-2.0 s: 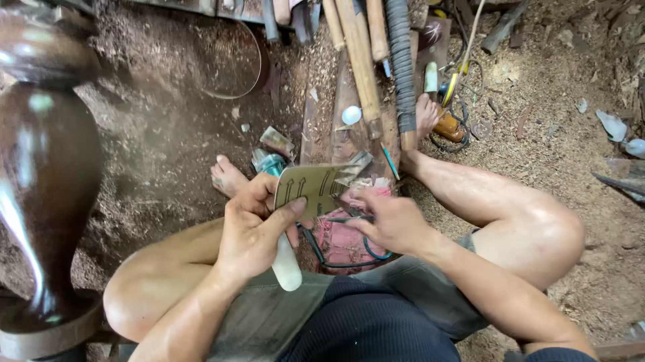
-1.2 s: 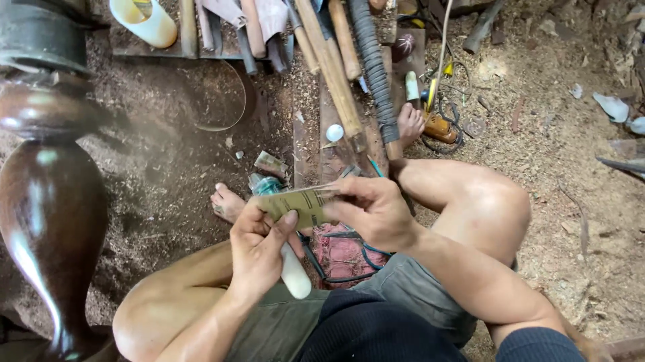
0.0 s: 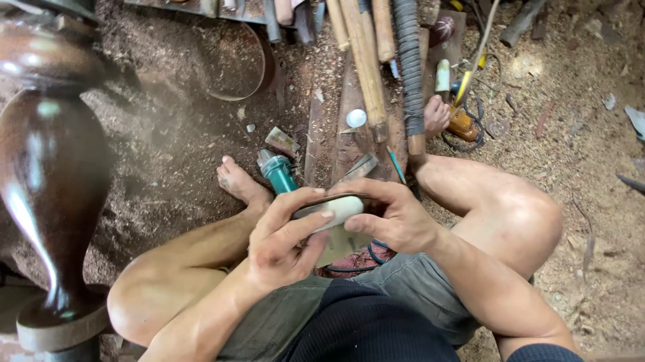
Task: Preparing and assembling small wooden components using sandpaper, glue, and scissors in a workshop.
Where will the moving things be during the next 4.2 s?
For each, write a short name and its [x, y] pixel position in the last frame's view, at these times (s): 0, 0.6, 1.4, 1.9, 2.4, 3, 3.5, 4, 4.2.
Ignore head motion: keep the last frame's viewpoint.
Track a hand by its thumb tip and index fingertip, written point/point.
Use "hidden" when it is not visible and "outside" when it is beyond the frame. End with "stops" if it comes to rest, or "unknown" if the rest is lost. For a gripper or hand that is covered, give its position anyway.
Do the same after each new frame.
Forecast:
sheet of red sandpaper with tan backing: [338, 239] [358, 238] [356, 265] [345, 258] [336, 253] [349, 264] [343, 269] [343, 274] [339, 281]
white cylindrical sanding drum: [333, 211] [353, 213] [343, 242] [352, 265] [345, 255] hidden hidden hidden hidden
left hand: [326, 230]/[327, 211] [338, 243]/[319, 198] [327, 260]/[328, 234] [345, 283]/[337, 267] [335, 273]/[322, 261] [348, 287]/[341, 260] [349, 292]/[339, 272] [337, 290]/[330, 285] [331, 299]/[319, 284]
right hand: [349, 227]/[334, 195] [385, 225]/[372, 187] [353, 268]/[356, 216] [357, 284]/[362, 257] [354, 268]/[352, 253] [359, 291]/[350, 269] [353, 292]/[348, 277] [366, 319]/[349, 258] [346, 307]/[345, 264]

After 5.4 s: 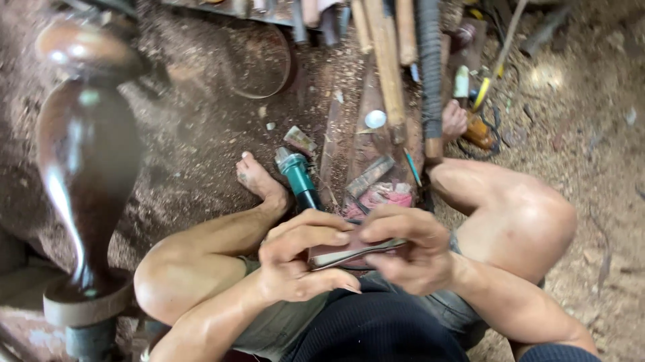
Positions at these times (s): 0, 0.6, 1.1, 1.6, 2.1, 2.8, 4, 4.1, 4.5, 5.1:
sheet of red sandpaper with tan backing: [348, 249] [356, 254] [358, 250] [352, 226] [372, 215] [391, 187] [479, 124] [475, 124] [456, 132] [450, 132]
white cylindrical sanding drum: [353, 255] [353, 258] [353, 261] [350, 239] [353, 230] [372, 210] [450, 135] [448, 137] [429, 146] [423, 146]
small white glue bottle: [375, 120] [375, 120] [375, 120] [375, 120] [375, 120] [375, 120] [350, 142] [351, 158] [354, 167] [353, 166]
left hand: [354, 287]/[342, 237] [342, 268]/[339, 254] [346, 268]/[342, 239] [326, 244]/[330, 209] [330, 244]/[336, 199] [364, 208]/[365, 155] [354, 149]/[347, 133] [354, 173]/[350, 147] [364, 177]/[350, 144] [366, 173]/[350, 143]
right hand: [372, 255]/[368, 233] [369, 270]/[368, 247] [372, 260]/[374, 236] [363, 268]/[370, 223] [365, 240]/[354, 211] [389, 223]/[377, 158] [452, 143]/[495, 93] [452, 144]/[492, 94] [433, 156]/[469, 111] [427, 158]/[461, 111]

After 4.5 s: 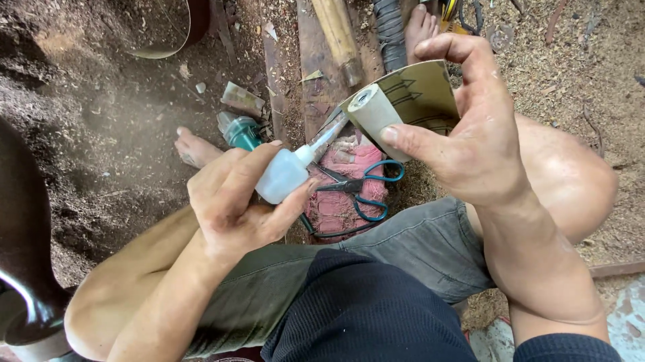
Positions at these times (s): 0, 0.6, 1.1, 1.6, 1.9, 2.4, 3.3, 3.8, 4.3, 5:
sheet of red sandpaper with tan backing: [413, 96] [405, 98] [405, 96] [405, 92] [427, 74] [459, 74] [433, 119] [438, 130] [437, 128] [454, 137]
white cylindrical sanding drum: [381, 121] [372, 122] [371, 122] [370, 116] [390, 99] [414, 99] [391, 160] [395, 164] [396, 161] [403, 168]
small white glue bottle: [283, 174] [281, 173] [304, 186] [314, 195] [283, 128] [328, 102] [333, 99] stops
left hand: [305, 176]/[273, 142] [305, 173]/[269, 144] [320, 186]/[291, 154] [331, 196]/[306, 167] [305, 141]/[280, 112] [327, 115]/[321, 87] [369, 181]/[405, 119] [383, 200]/[339, 137] [389, 198]/[374, 165] [391, 196]/[390, 162]
right hand: [388, 134]/[428, 61] [380, 139]/[416, 64] [380, 136]/[414, 52] [378, 130]/[417, 47] [394, 114]/[443, 36] [414, 115]/[471, 25] [416, 189]/[416, 76] [430, 191]/[417, 87] [430, 185]/[414, 89] [429, 201]/[430, 105]

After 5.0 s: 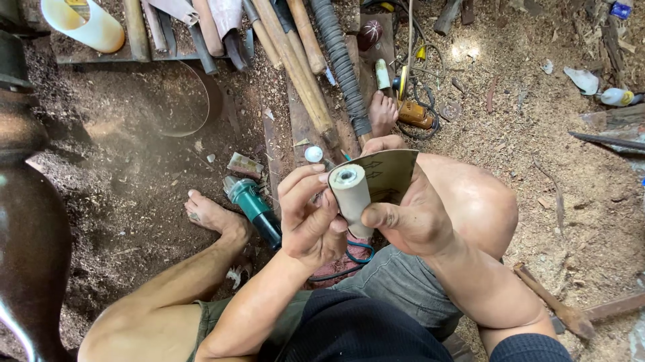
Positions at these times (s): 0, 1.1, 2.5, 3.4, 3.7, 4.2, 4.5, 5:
sheet of red sandpaper with tan backing: [385, 173] [359, 251] [329, 288] [300, 265] [303, 263] [315, 268] [316, 232] [298, 251]
white cylindrical sanding drum: [353, 198] [352, 280] [339, 312] [305, 229] [299, 226] [303, 238] [308, 239] [310, 246]
left hand: [348, 220]/[343, 194] [345, 284]/[347, 243] [329, 322]/[306, 294] [303, 246]/[298, 204] [298, 244]/[291, 217] [304, 252]/[292, 224] [303, 249]/[295, 230] [298, 265]/[291, 233]
right hand: [371, 219]/[369, 153] [371, 306]/[360, 248] [346, 331]/[344, 290] [326, 251]/[312, 206] [318, 241]/[307, 210] [320, 253]/[309, 218] [320, 249]/[316, 219] [337, 298]/[310, 208]

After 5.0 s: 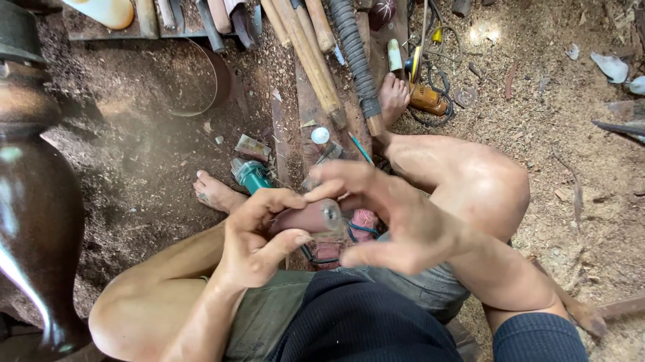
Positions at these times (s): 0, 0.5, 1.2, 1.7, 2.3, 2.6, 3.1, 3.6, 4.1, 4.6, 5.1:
sheet of red sandpaper with tan backing: [305, 220] [343, 247] [336, 244] [343, 244] [323, 235] [313, 233] [241, 248] [220, 264] [209, 278] [215, 283] [295, 274]
white cylindrical sanding drum: [317, 216] [356, 246] [348, 243] [353, 244] [334, 233] [328, 235] [255, 254] [236, 269] [226, 278] [233, 282] [311, 274]
scissors with teal handles: [353, 225] [353, 225] hidden hidden hidden hidden [347, 211] [347, 207] [351, 209] [356, 212] [352, 220]
left hand: [305, 238]/[299, 207] [328, 263]/[333, 240] [339, 267]/[323, 227] [344, 271]/[323, 226] [325, 261]/[313, 226] [317, 254]/[310, 219] [231, 270]/[245, 229] [209, 289]/[230, 247] [195, 289]/[213, 259] [200, 292]/[213, 263] [274, 275]/[307, 254]
right hand: [343, 263]/[318, 173] [346, 274]/[340, 228] [353, 260]/[346, 216] [353, 259]/[352, 218] [345, 264]/[340, 210] [318, 248]/[324, 216] [364, 227]/[356, 204] [368, 234]/[356, 212] [372, 223]/[349, 189] [369, 219]/[357, 197] [361, 258]/[335, 183]

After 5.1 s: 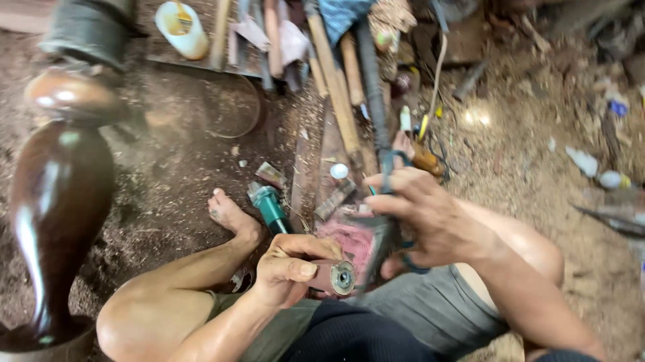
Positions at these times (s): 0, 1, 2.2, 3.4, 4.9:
sheet of red sandpaper with tan backing: [322, 276] [332, 289] [330, 264] [347, 258] [293, 232]
white cylindrical sanding drum: [338, 278] [348, 298] [338, 264] [354, 258] [264, 215]
scissors with teal handles: [385, 229] [379, 271] [396, 234] [400, 253] [354, 245]
left hand: [305, 272]/[334, 260] [318, 290]/[342, 281] [328, 287]/[322, 249] [347, 276]/[342, 242] [299, 259]/[290, 220]
right hand: [382, 271]/[375, 195] [387, 312]/[375, 240] [388, 283]/[383, 210] [364, 273]/[376, 242] [371, 312]/[338, 233]

